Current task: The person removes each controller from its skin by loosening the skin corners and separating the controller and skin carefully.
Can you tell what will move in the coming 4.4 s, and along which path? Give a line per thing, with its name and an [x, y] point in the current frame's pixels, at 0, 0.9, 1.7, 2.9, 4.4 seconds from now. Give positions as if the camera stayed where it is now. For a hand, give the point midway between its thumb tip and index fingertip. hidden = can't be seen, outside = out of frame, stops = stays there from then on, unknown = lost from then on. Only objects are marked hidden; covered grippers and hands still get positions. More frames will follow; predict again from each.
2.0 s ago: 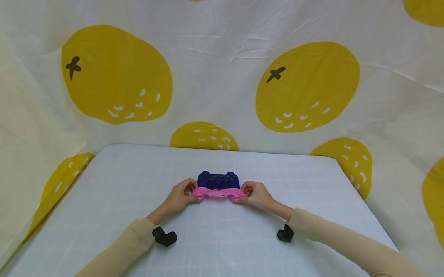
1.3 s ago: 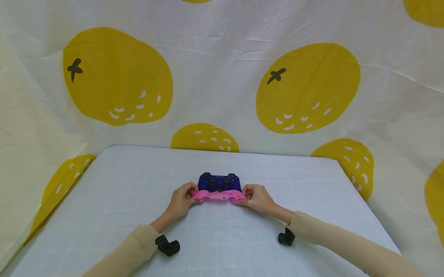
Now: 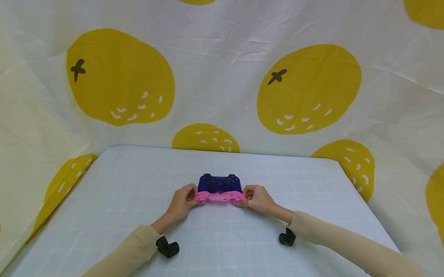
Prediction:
pink silicone controller skin: [220, 197] [221, 198] [222, 200] [225, 204] [227, 202]
left hand: [199, 201] [199, 205] [201, 206] [208, 206] [212, 201]

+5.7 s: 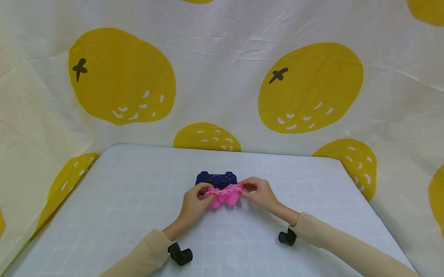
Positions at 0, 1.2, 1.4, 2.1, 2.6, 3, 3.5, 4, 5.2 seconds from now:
pink silicone controller skin: [224, 195] [225, 212] [227, 215] [226, 209] stops
left hand: [214, 194] [214, 209] [215, 214] [216, 205] [217, 204] [215, 200] [211, 203] [208, 198] [206, 201]
right hand: [238, 190] [242, 207] [246, 210] [244, 206] [241, 200] [240, 198] [243, 200] stops

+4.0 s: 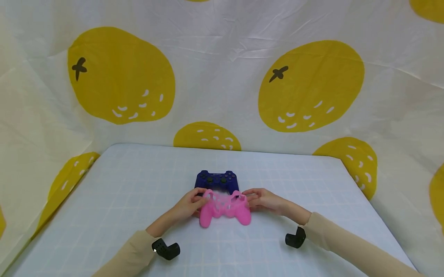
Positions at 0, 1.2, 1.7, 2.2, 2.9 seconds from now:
pink silicone controller skin: [225, 206] [225, 207] [236, 200] [255, 191] [268, 185]
left hand: [207, 197] [206, 200] [217, 192] [236, 183] [248, 177]
right hand: [244, 201] [244, 201] [254, 194] [274, 185] [285, 178]

